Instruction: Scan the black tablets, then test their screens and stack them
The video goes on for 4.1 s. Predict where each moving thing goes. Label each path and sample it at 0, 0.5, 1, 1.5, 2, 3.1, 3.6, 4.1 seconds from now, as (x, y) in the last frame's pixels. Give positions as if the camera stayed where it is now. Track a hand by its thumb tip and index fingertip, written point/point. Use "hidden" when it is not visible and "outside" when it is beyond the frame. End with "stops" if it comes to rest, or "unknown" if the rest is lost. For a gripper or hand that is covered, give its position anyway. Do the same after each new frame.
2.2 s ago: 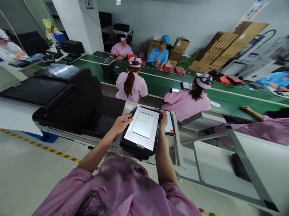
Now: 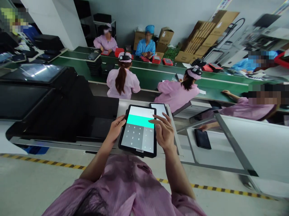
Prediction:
left hand: (125, 120)/(128, 116) (128, 122)/(128, 114) (126, 121)/(127, 115) (124, 120)/(128, 118) (125, 119)/(128, 119) (124, 119)/(127, 123) (124, 118)/(127, 120) (124, 118)/(128, 120)
right hand: (156, 125)/(146, 122) (146, 134)/(135, 128) (163, 124)/(150, 123) (158, 124)/(147, 123) (156, 119)/(148, 114) (157, 118)/(152, 115) (158, 117)/(154, 115) (154, 117)/(149, 113)

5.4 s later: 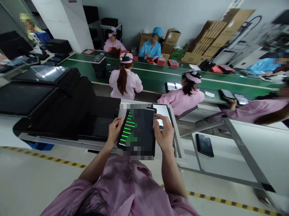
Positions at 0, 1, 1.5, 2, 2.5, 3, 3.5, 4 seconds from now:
black tablet: (138, 131) (178, 114) (165, 114) stops
left hand: (123, 119)/(126, 124) (131, 119)/(128, 113) (131, 120)/(128, 116) (131, 120)/(128, 115) (130, 119)/(128, 115) (128, 116)/(129, 113) (128, 137)/(125, 124) (130, 148)/(124, 130)
right hand: (157, 120)/(154, 116) (188, 113)/(186, 110) (170, 111)/(169, 109) (170, 111)/(169, 111) unknown

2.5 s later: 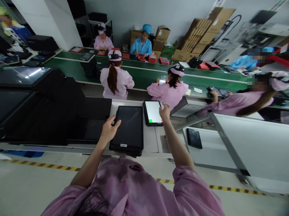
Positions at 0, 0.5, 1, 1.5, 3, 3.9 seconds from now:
left hand: (119, 120)/(118, 116) (117, 117)/(119, 114) (118, 139)/(115, 126) (120, 149)/(114, 132) (111, 132)/(115, 131) (113, 129)/(116, 132)

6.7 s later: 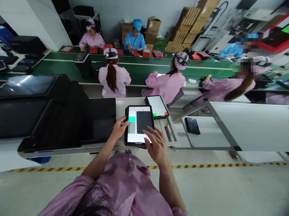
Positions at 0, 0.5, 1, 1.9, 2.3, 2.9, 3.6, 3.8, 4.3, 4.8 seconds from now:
left hand: (128, 121)/(128, 117) (128, 119)/(128, 116) (126, 119)/(129, 120) (127, 118)/(129, 119) (128, 121)/(129, 116) (131, 122)/(128, 115) (127, 121)/(129, 122) (127, 121)/(129, 123) (126, 122)/(127, 126) (126, 122)/(128, 125)
right hand: (145, 137)/(141, 131) (142, 138)/(138, 132) (149, 132)/(152, 122) (146, 122)/(143, 118) (147, 122)/(144, 119) (141, 128)/(138, 122) (147, 121)/(145, 118) (146, 122)/(144, 117) (147, 117)/(148, 109) (146, 116)/(145, 112)

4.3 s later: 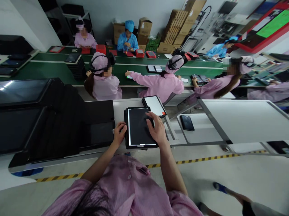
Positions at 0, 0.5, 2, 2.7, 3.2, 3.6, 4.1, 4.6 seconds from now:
black tablet: (141, 127) (141, 127) (141, 127) (141, 127) (141, 127) (141, 127) (142, 128) (165, 115)
left hand: (126, 125)/(127, 129) (126, 125)/(128, 128) (125, 125)/(127, 127) (125, 125)/(127, 127) (125, 125)/(127, 127) (125, 125)/(127, 127) (128, 123)/(129, 127) (141, 121)/(141, 122)
right hand: (148, 120)/(148, 111) (146, 119)/(144, 115) (148, 116)/(145, 112) (149, 116)/(146, 112) (152, 118)/(148, 115) (150, 119)/(145, 118) (154, 121)/(150, 121) (175, 111)/(172, 111)

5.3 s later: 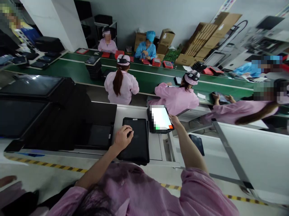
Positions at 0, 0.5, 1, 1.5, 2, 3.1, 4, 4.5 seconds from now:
black tablet: (134, 139) (134, 139) (135, 138) (133, 139) (130, 141) (130, 141) (129, 146) (133, 135)
left hand: (132, 131)/(133, 132) (132, 130)/(133, 131) (126, 123)/(126, 119) (126, 128)/(126, 130) (123, 129)/(123, 133) (115, 148)/(117, 147) (121, 144)/(122, 145) (116, 139)/(119, 136)

